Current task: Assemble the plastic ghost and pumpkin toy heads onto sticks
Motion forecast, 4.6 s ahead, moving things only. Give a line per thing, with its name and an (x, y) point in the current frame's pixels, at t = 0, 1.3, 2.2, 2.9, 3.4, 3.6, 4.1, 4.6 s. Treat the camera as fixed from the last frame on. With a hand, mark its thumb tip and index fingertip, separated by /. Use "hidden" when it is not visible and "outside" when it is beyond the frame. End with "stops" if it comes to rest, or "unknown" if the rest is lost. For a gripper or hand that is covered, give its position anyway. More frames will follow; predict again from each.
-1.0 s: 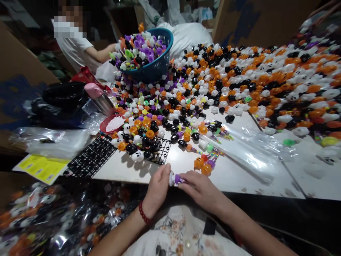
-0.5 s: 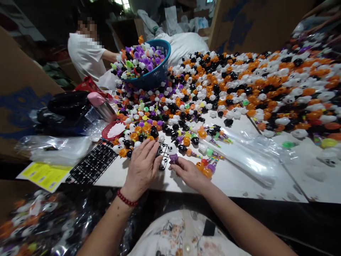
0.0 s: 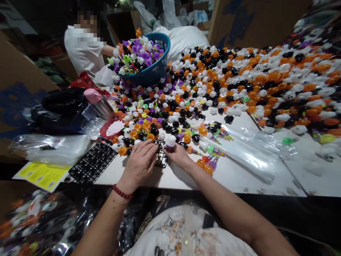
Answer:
white ghost toy on purple stick: (170, 142) hidden hidden hidden hidden hidden hidden (163, 149)
black-headed toy on orange stick: (184, 146) (184, 146) (177, 149) (173, 140) (168, 144) (168, 145) (167, 146) (168, 141)
left hand: (156, 156)/(161, 147) (165, 166)/(169, 152) (164, 163)/(169, 148) (163, 162)/(167, 147) (163, 162)/(167, 147) (163, 161)/(167, 147) (165, 160)/(168, 146) (169, 195)/(176, 186)

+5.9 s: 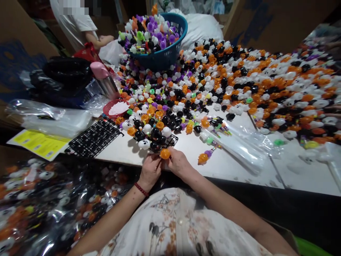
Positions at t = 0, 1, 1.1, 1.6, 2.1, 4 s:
orange pumpkin toy on purple stick: (203, 159) (188, 142) (179, 142) (170, 142) (167, 142) hidden
left hand: (161, 160)/(165, 156) (168, 154)/(165, 155) (168, 155)/(165, 155) (167, 155)/(165, 155) (167, 156)/(164, 150) (182, 144)/(187, 129)
right hand: (165, 157)/(166, 157) (187, 150)/(185, 149) (176, 149)/(176, 148) (172, 149)/(169, 148) (190, 145)/(188, 139) (175, 144)/(173, 141)

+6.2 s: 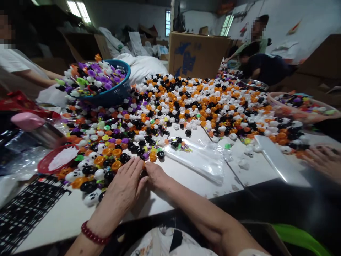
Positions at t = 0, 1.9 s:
left hand: (146, 178)/(144, 163) (120, 213)/(104, 202)
right hand: (144, 175)/(140, 172) (189, 168)/(189, 157)

